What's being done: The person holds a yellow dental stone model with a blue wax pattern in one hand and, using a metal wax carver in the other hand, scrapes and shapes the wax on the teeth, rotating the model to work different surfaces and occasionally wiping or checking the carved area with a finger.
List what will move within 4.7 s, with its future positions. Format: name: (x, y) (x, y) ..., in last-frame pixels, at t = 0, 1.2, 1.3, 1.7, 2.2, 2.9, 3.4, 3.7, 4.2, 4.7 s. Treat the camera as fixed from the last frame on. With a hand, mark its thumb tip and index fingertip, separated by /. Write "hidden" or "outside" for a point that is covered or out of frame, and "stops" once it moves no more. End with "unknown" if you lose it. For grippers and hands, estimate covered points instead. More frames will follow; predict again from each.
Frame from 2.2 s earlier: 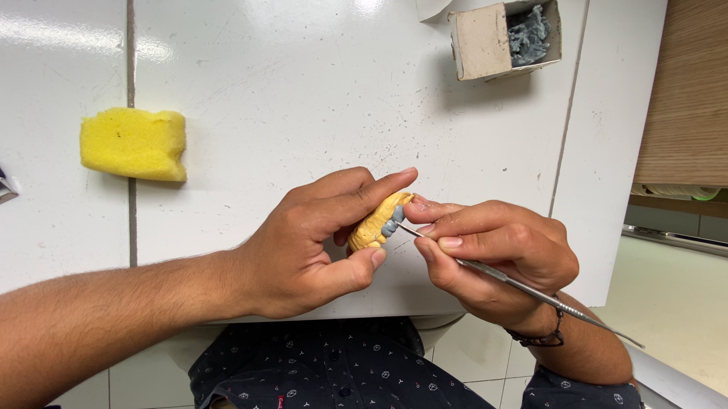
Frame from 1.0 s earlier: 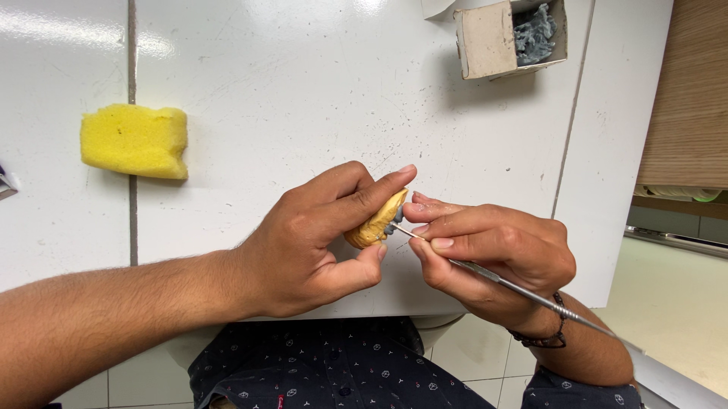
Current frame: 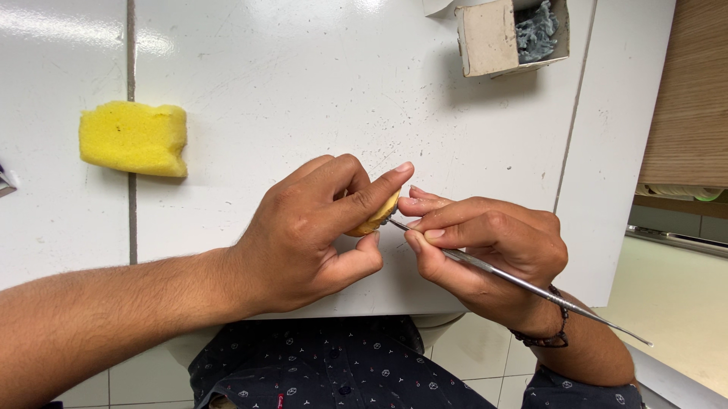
yellow dental model with blue wax: (377, 218) (380, 275) (380, 263) (379, 220) (387, 204) (384, 204) (387, 206) (389, 206) (390, 205) (383, 204)
metal wax carver: (512, 278) (594, 224) (589, 229) (549, 212) (521, 249) (516, 265) stops
left hand: (371, 234)/(415, 168) (353, 307)/(436, 235) (356, 292)/(432, 227) (353, 238)/(421, 206) (386, 243)/(420, 149) (388, 237)/(415, 148) (383, 228)/(420, 150) (379, 226)/(419, 153) (379, 224)/(420, 155) (381, 235)/(413, 147)
right hand: (411, 233)/(437, 235) (543, 185)/(476, 157) (575, 190)/(481, 180) (492, 186)/(485, 168) (445, 224)/(446, 202) (426, 226)/(452, 227) (428, 222)/(453, 228) (427, 225)/(451, 228) (429, 223)/(450, 226) (428, 221)/(452, 222)

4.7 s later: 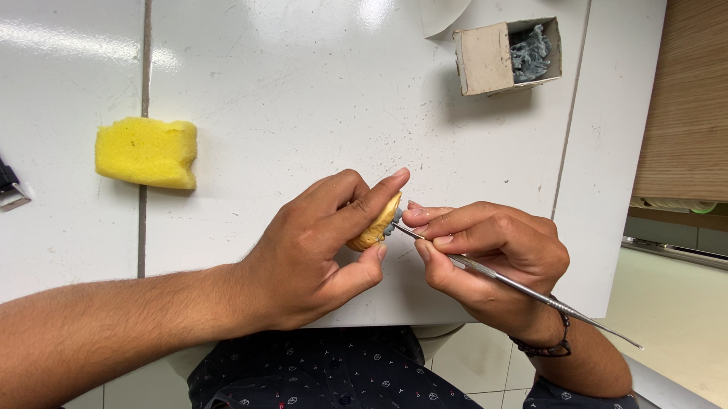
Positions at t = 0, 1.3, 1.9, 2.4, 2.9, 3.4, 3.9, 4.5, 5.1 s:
yellow dental model with blue wax: (379, 225) (378, 225) (378, 225) (377, 226) (374, 255) (381, 230) stops
metal wax carver: (511, 283) (504, 289) (507, 288) (506, 289) (560, 244) (540, 249) (508, 282) stops
left hand: (378, 255)/(408, 171) (377, 255)/(407, 170) (382, 256)/(407, 171) (378, 255)/(408, 171) (351, 257)/(416, 236) (378, 258)/(416, 190) (380, 257)/(415, 178) stops
right hand: (423, 241)/(446, 243) (415, 249)/(438, 248) (420, 241)/(443, 246) (421, 248)/(441, 250) (505, 202)/(462, 179) (521, 214)/(476, 211) (429, 242)/(451, 234) (423, 244)/(447, 245) (429, 246)/(452, 246)

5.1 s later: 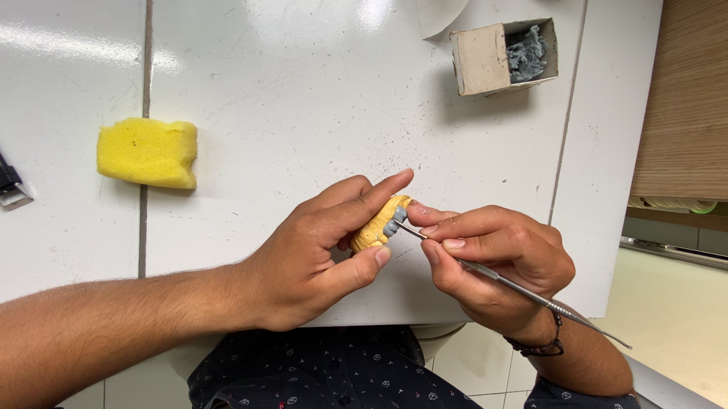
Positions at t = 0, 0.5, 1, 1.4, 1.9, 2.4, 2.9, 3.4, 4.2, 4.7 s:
yellow dental model with blue wax: (380, 224) (381, 225) (379, 225) (380, 227) (383, 228) (382, 228) (374, 244) (356, 283) (358, 265) (362, 241)
metal wax carver: (505, 281) (511, 281) (506, 281) (515, 282) (516, 275) (512, 274) (562, 234) (560, 230) (512, 235) (518, 247)
left hand: (381, 254)/(412, 172) (380, 260)/(413, 173) (381, 258)/(409, 173) (384, 259)/(414, 178) (377, 245)/(415, 180) (375, 246)/(412, 182) (362, 265)/(415, 189) (372, 328)/(366, 276) (389, 293)/(369, 260) (394, 283)/(367, 246)
right hand: (427, 241)/(450, 241) (432, 241)/(458, 241) (425, 247)/(446, 249) (429, 239)/(454, 248) (430, 238)/(452, 248) (422, 241)/(446, 251) (510, 195)/(472, 171) (558, 196)/(467, 182) (462, 214)/(459, 198) (451, 223)/(457, 208)

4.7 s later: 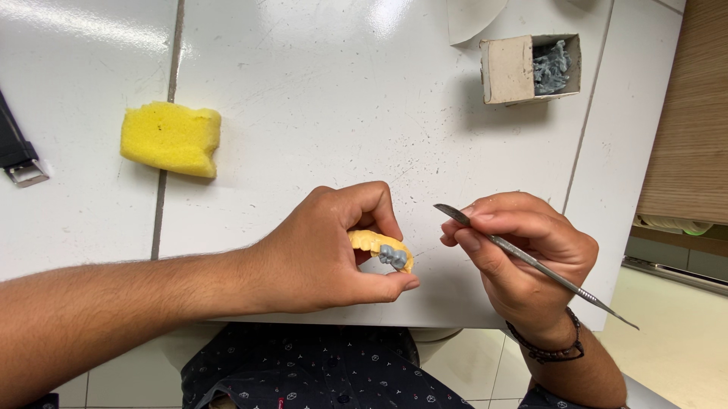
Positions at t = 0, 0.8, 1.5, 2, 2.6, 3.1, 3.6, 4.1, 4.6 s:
yellow dental model with blue wax: (380, 247) (375, 241) (375, 237) (366, 186) (372, 142) (370, 177) (372, 181) (382, 210) (374, 183)
metal wax carver: (535, 262) (508, 284) (504, 284) (579, 196) (485, 194) (483, 229) (485, 229) (521, 254) (479, 236)
left hand: (410, 290)/(384, 252) (406, 256)/(387, 234) (390, 245)/(380, 226) (399, 221)/(384, 197) (394, 179)/(394, 155) (392, 203)/(399, 177) (395, 207)/(408, 178) (390, 215)/(421, 188) (385, 218)/(389, 176)
right hand: (468, 234)/(476, 220) (426, 252)/(441, 251) (414, 260)/(432, 263) (549, 162)/(496, 128) (399, 180)/(412, 142) (398, 196)/(420, 169) (402, 199)/(424, 172) (476, 212)/(476, 202) (400, 202)/(421, 182)

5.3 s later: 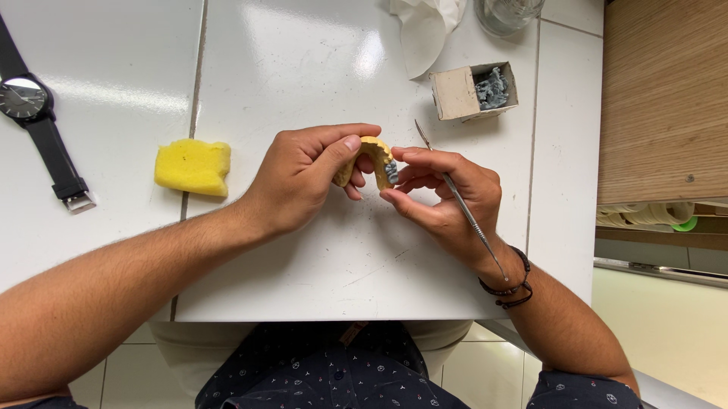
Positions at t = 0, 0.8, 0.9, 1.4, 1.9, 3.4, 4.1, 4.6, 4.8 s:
yellow dental model with blue wax: (370, 153) (369, 154) (369, 155) (369, 153) (371, 155) (372, 154) (374, 165) (377, 172) (376, 171)
metal wax carver: (458, 199) (462, 200) (462, 199) (462, 197) (463, 196) (473, 197) (474, 203) stops
left hand: (353, 140)/(378, 134) (351, 141)/(377, 135) (352, 141)/(379, 135) (351, 141)/(375, 135) (354, 143)/(376, 137) (353, 143)/(378, 138) (349, 153)/(377, 151) (360, 167)/(383, 160) (358, 165)/(382, 158)
right hand: (389, 194)/(405, 152) (389, 192)/(406, 154) (391, 191)/(408, 153) (391, 188)/(406, 154) (393, 183)/(408, 151) (400, 180)/(419, 151) (404, 183)/(420, 156) stops

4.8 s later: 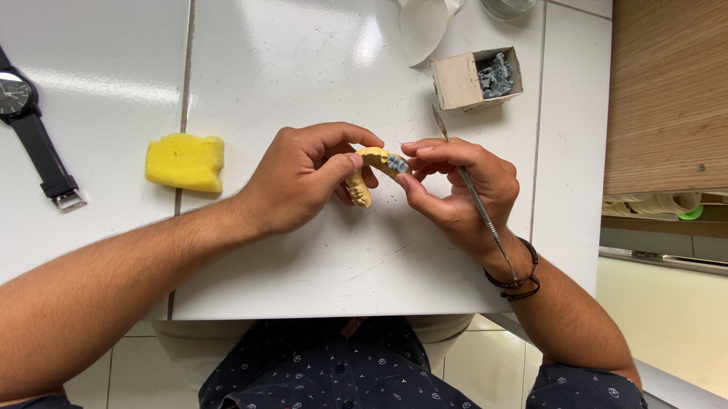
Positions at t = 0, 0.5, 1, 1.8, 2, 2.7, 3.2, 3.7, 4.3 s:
yellow dental model with blue wax: (373, 161) (374, 153) (371, 156) (386, 172) (387, 168) (363, 165) (363, 180) stops
metal wax carver: (473, 193) (474, 184) (471, 187) (481, 192) (481, 189) (510, 202) (483, 203) (480, 219) (480, 220)
left hand: (355, 156)/(379, 148) (357, 149)/(379, 142) (354, 150)/(376, 144) (382, 191)/(398, 156) (384, 192)/(397, 150) (376, 183)/(386, 167) (394, 200)/(373, 167) (385, 197)/(375, 171) (386, 198)/(373, 170)
right hand: (403, 176)/(420, 147) (402, 168)/(419, 140) (400, 169)/(416, 141) (408, 175)/(426, 156) (410, 172)/(428, 153) (526, 174)/(429, 168) (415, 190)/(419, 180) (409, 195)/(424, 196) (407, 199)/(422, 202)

